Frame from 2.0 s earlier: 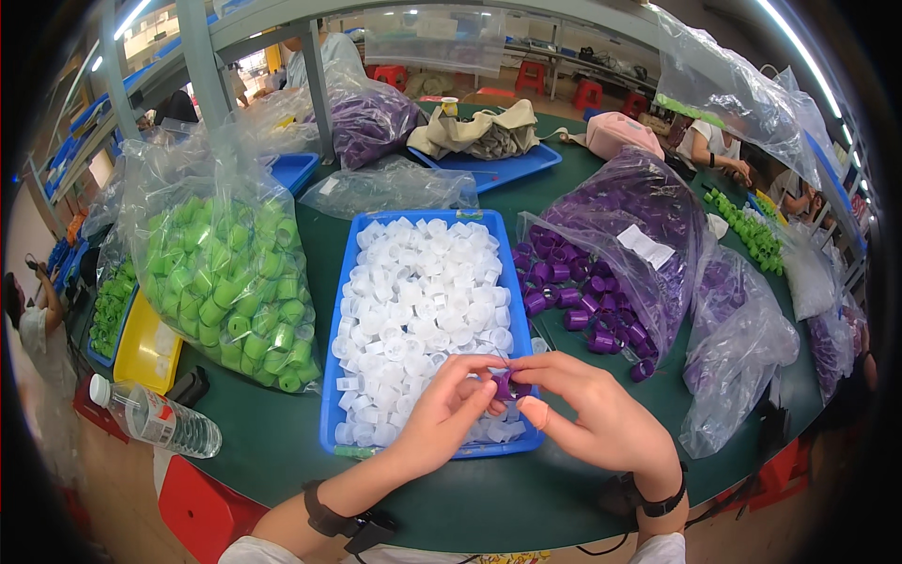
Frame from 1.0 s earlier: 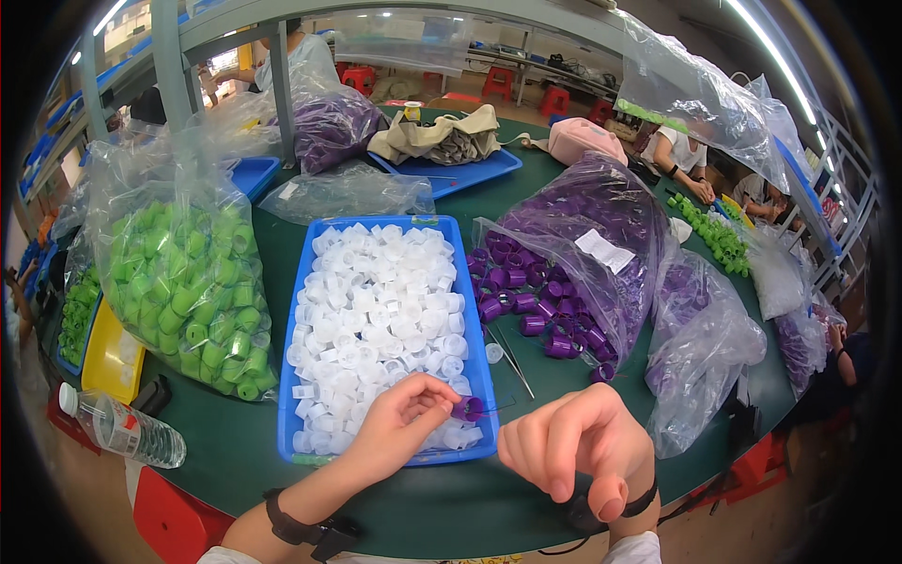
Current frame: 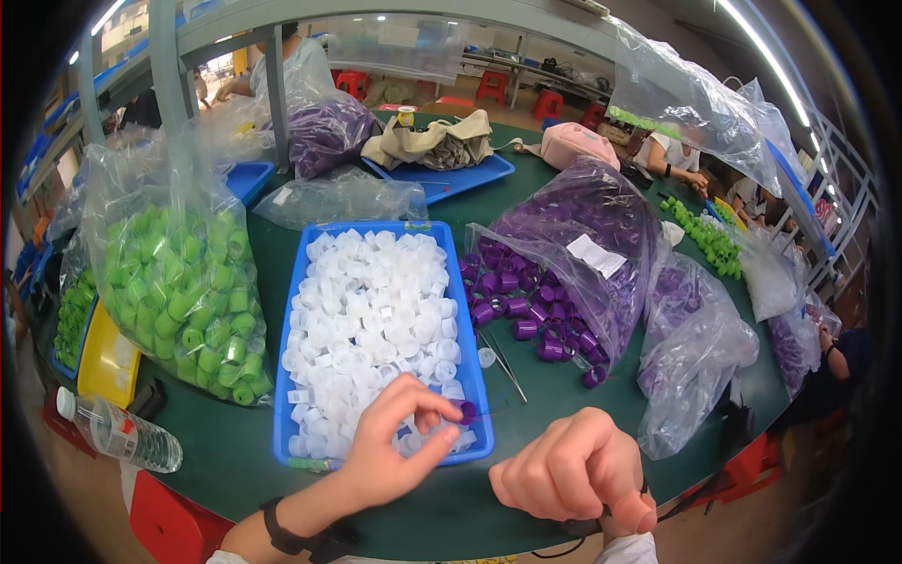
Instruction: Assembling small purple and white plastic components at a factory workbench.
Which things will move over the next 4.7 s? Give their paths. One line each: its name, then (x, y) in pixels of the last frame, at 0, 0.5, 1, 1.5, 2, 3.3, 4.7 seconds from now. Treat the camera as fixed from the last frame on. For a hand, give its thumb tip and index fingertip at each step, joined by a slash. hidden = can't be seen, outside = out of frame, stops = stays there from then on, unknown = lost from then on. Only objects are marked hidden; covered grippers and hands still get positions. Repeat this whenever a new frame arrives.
left hand: (446, 433)/(453, 417) (582, 534)/(589, 535) (534, 523)/(547, 521) (546, 536)/(558, 540) (554, 537)/(559, 537) (561, 539)/(564, 540) (533, 489)/(544, 490)
right hand: (679, 519)/(605, 515) (622, 544)/(584, 513) (586, 542)/(567, 501) (590, 549)/(509, 517) (588, 545)/(472, 515) outside/(477, 555) (541, 467)/(551, 462)

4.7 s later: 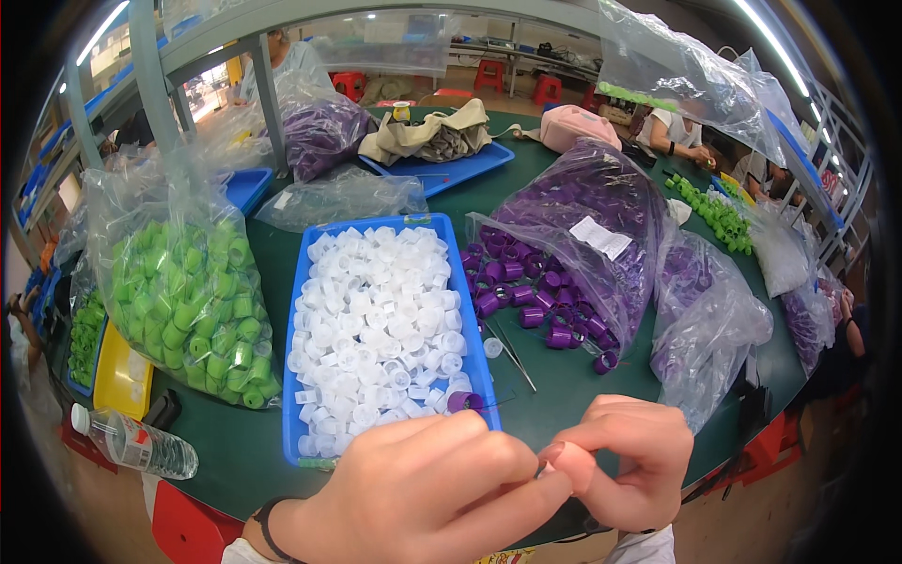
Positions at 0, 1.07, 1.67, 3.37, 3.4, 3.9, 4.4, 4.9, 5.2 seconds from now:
left hand: (530, 485)/(539, 486) (496, 523)/(549, 522) (502, 551)/(557, 560) (561, 547)/(601, 532) (556, 549)/(591, 537) outside/(575, 532) outside/(566, 547) unknown
right hand: (538, 461)/(549, 457) (677, 419)/(577, 529) (681, 447)/outside (709, 490)/outside (714, 483)/outside (719, 467)/outside (728, 473)/outside (721, 488)/outside (731, 480)/outside

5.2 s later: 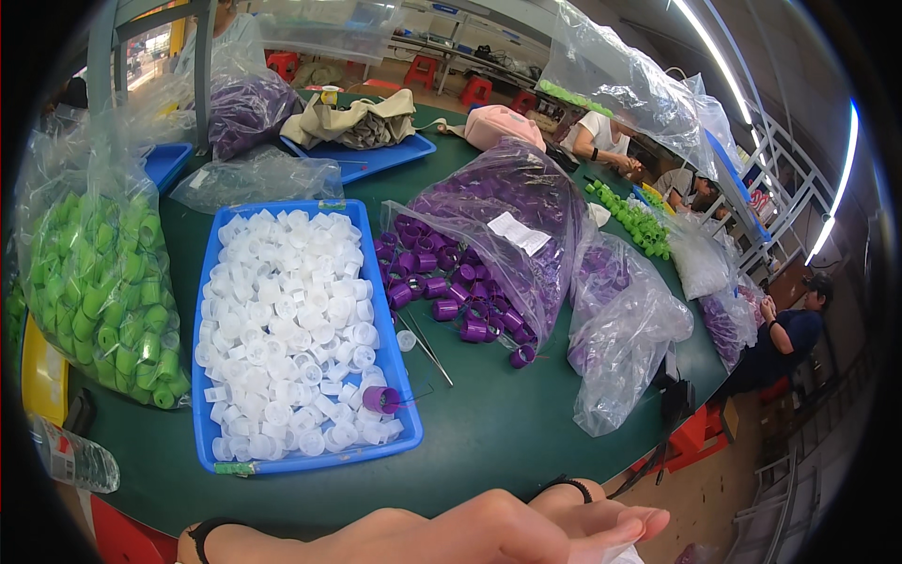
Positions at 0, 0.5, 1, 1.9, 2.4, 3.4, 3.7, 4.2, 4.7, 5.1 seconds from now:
left hand: outside/(472, 551) outside/(522, 552) outside/(510, 551) outside/(479, 532) (473, 559)/(481, 521) (467, 549)/(472, 513) (463, 541)/(459, 498) (458, 561)/(451, 518) (517, 540)/(549, 501) (500, 530)/(491, 483)
right hand: (686, 460)/outside (657, 472)/outside (675, 467)/outside (648, 512)/outside (673, 470)/outside (646, 452)/(566, 538) (639, 477)/(564, 538) (659, 477)/(577, 555) (613, 456)/(531, 515) (567, 444)/(521, 496)

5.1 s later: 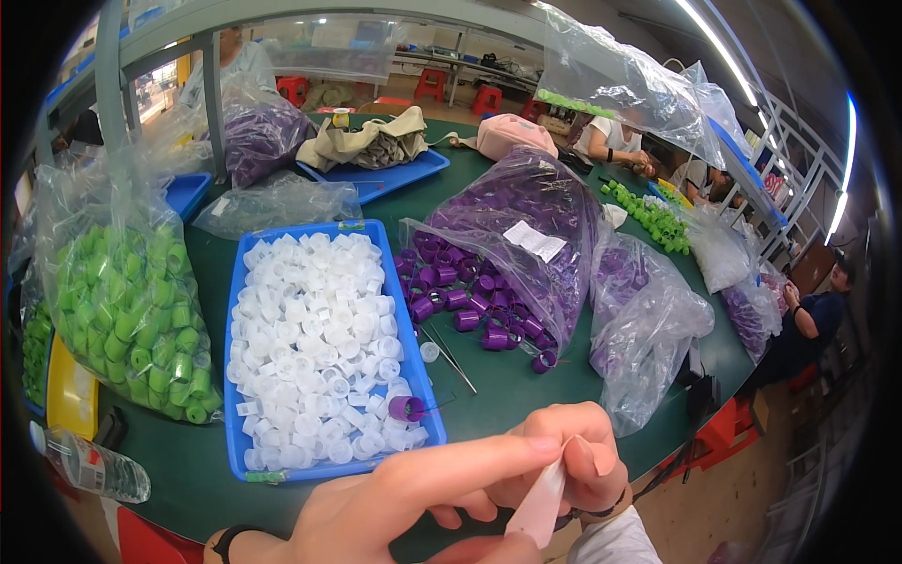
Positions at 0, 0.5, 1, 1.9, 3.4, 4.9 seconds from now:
left hand: (505, 524)/(494, 478) (439, 507)/(487, 526) (454, 525)/(517, 560) (459, 542)/(517, 532) (516, 503)/(484, 505) (533, 534)/(547, 515)
right hand: (571, 442)/(530, 493) (528, 453)/(525, 461) (520, 463)/(537, 454) (471, 500)/(547, 474) (443, 515)/(464, 404) (582, 551)/(525, 445)

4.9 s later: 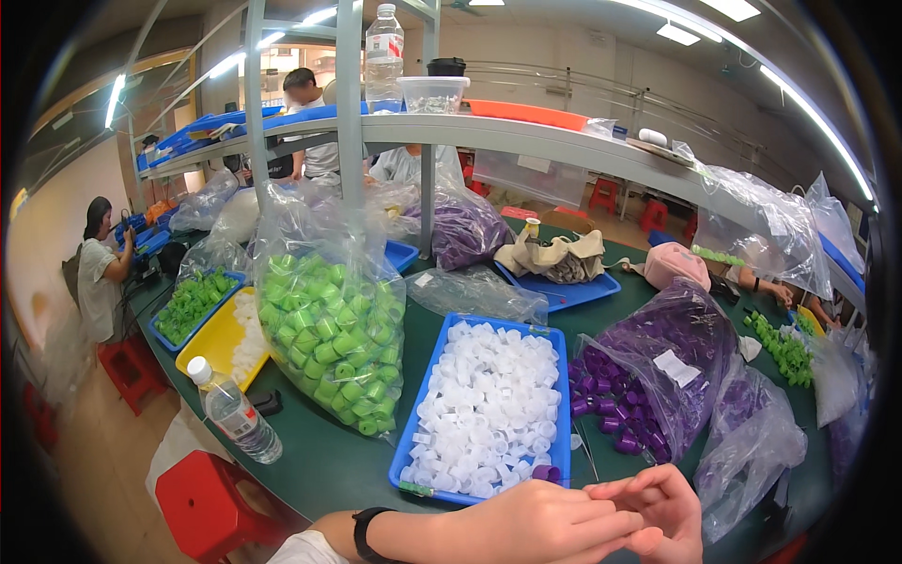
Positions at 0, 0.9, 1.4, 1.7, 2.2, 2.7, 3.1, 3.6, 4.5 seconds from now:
left hand: (613, 544)/(628, 530) (585, 559)/(578, 557) (598, 549)/(599, 546) (595, 532)/(596, 543) (596, 563)/(599, 561) outside/(604, 563) (607, 540)/(635, 479) (615, 538)/(634, 517) (605, 530)/(620, 518)
right hand: (643, 543)/(631, 480) outside/(588, 516) outside/(586, 519) (610, 560)/(587, 521) (706, 516)/(687, 541) (701, 550)/outside (632, 522)/(658, 490) (610, 515)/(633, 474) (589, 511)/(613, 480)

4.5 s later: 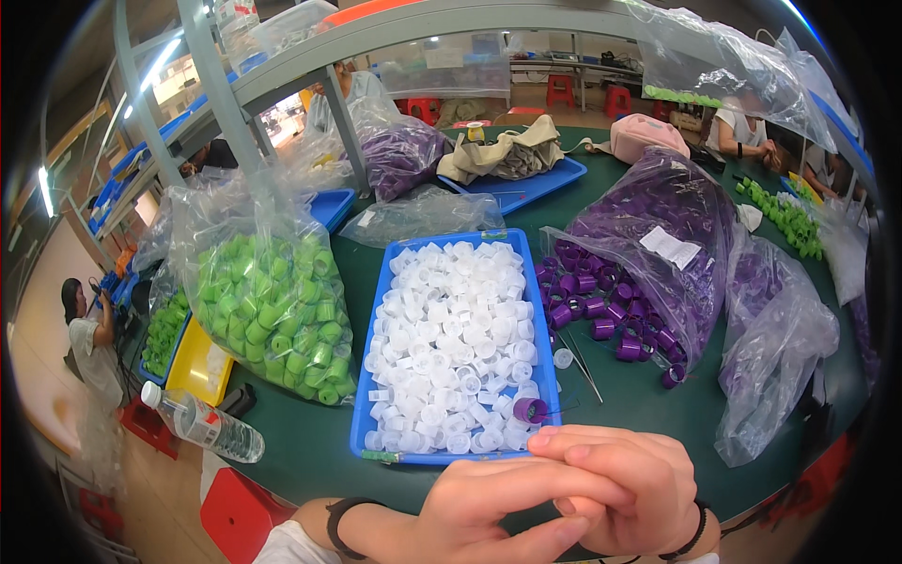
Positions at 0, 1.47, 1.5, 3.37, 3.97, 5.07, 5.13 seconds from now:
left hand: (574, 527)/(603, 501) outside outside (513, 511)/(499, 489) (464, 473)/(458, 472) outside outside
right hand: (541, 503)/(580, 447) outside/(623, 511) outside/(622, 511) (525, 542)/(565, 523) (495, 559)/(497, 517) outside/(544, 524) outside/(544, 522)

